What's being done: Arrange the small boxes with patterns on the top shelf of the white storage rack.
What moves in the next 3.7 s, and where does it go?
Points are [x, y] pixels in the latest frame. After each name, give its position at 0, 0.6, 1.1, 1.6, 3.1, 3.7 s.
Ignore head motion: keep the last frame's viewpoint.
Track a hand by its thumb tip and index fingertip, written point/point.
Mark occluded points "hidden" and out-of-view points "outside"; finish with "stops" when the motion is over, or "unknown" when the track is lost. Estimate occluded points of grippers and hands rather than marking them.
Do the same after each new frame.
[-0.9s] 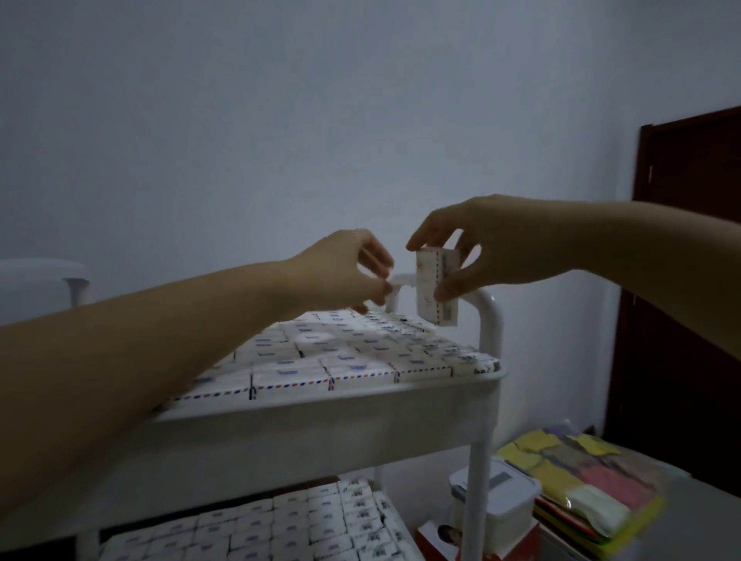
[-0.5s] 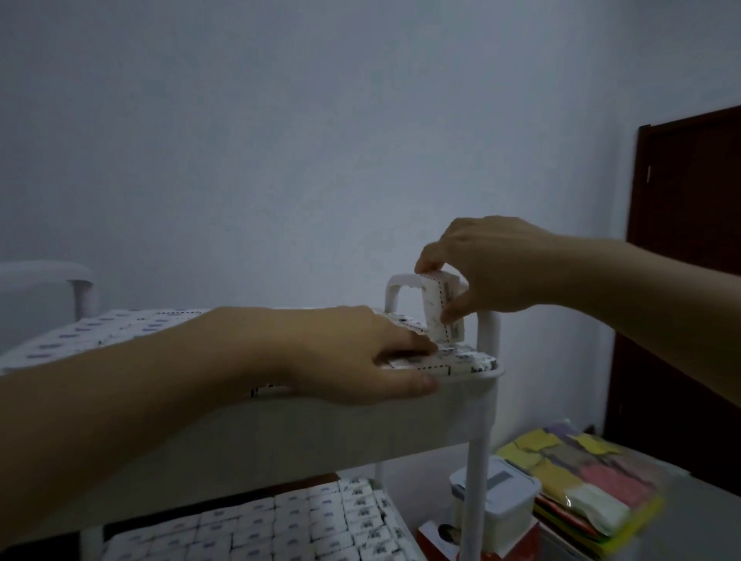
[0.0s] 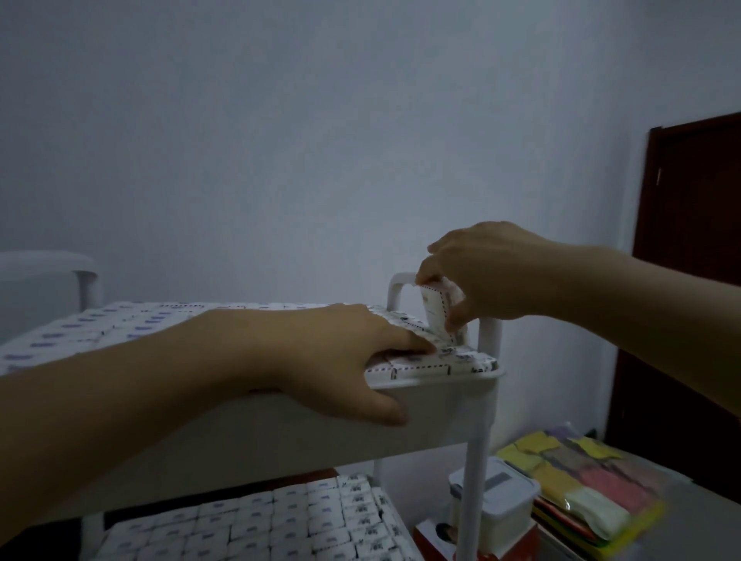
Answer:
small white patterned box: [441, 312] [441, 315] [442, 324] [442, 334] hidden hidden
white two-tier storage rack: [295, 443] [295, 443] [295, 443] [295, 443] [245, 362] [240, 334]
left hand: [423, 403]/[454, 336] [421, 398]/[453, 339] [424, 402]/[451, 349] [424, 398]/[451, 344] outside outside/[172, 527]
right hand: [435, 327]/[414, 279] [434, 322]/[434, 281] [431, 334]/[436, 304] [443, 288]/[437, 300] outside/[293, 529] [243, 524]/[271, 462]

